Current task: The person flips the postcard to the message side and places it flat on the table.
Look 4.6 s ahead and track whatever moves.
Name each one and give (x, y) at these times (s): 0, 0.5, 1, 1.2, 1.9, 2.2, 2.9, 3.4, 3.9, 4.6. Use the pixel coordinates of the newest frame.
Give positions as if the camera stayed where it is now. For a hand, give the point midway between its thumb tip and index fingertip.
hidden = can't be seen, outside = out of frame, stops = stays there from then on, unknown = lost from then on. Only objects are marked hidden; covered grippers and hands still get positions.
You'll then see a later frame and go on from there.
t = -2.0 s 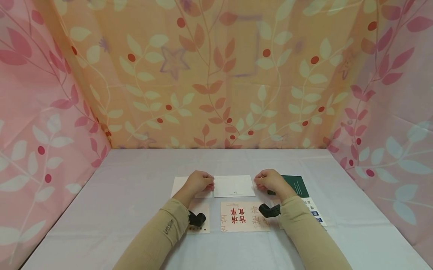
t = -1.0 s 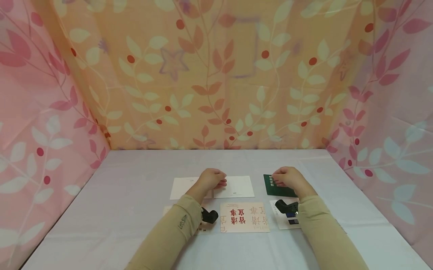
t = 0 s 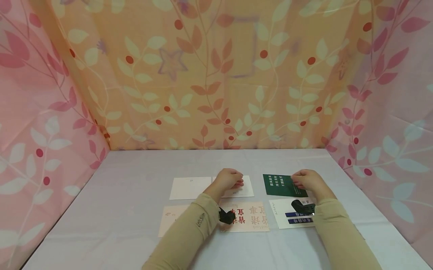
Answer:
green postcard with white back: (284, 185) (285, 185) (285, 185) (285, 186) (279, 186) (277, 185) stops
left hand: (242, 177) (249, 178) (255, 179) (256, 179) (255, 180) (255, 180) (256, 180) (258, 181) stops
right hand: (293, 178) (301, 181) (304, 184) (303, 183) (298, 183) (296, 182) (295, 183) (294, 183) (292, 183) (295, 180)

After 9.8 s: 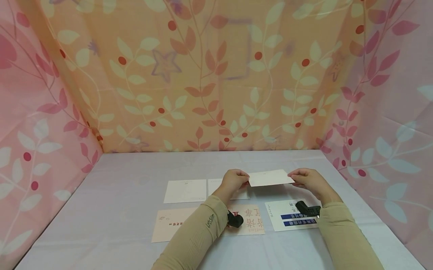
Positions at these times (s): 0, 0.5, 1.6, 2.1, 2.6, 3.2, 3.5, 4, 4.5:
right hand: (290, 177) (289, 178) (288, 178) (289, 179) (290, 183) (290, 188) stops

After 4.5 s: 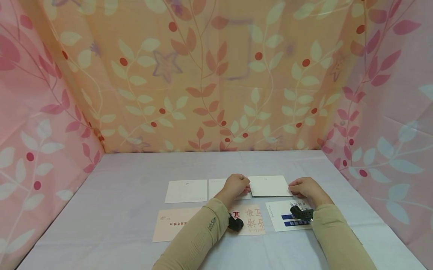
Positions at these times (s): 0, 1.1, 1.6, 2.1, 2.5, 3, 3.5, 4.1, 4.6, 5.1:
left hand: (249, 183) (249, 183) (253, 190) (257, 195) (259, 198) stops
right hand: (289, 190) (295, 189) (303, 194) (308, 197) (310, 200) (310, 201) stops

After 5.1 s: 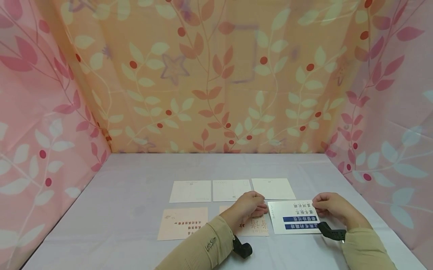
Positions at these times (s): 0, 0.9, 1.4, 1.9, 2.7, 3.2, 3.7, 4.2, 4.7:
white postcard with blue stripes: (294, 217) (291, 208) (291, 204) (289, 202) (288, 199) stops
right hand: (312, 206) (310, 198) (309, 194) (309, 197) (309, 196) (309, 195) stops

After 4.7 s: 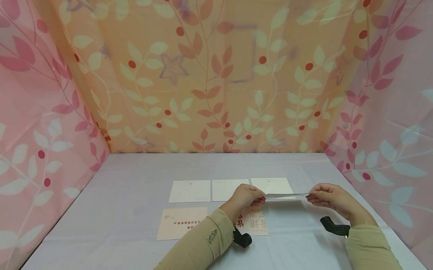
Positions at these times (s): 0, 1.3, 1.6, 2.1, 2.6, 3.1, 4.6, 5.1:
white postcard with blue stripes: (288, 196) (287, 197) (286, 198) (286, 199) (287, 201) (288, 205) (290, 213) (290, 213)
left hand: (265, 196) (263, 196) (262, 195) (261, 195) (263, 199) (264, 203) (266, 206) (266, 207)
right hand: (311, 195) (310, 200) (309, 201) (308, 203) (309, 204) (308, 207) (312, 214) (312, 214)

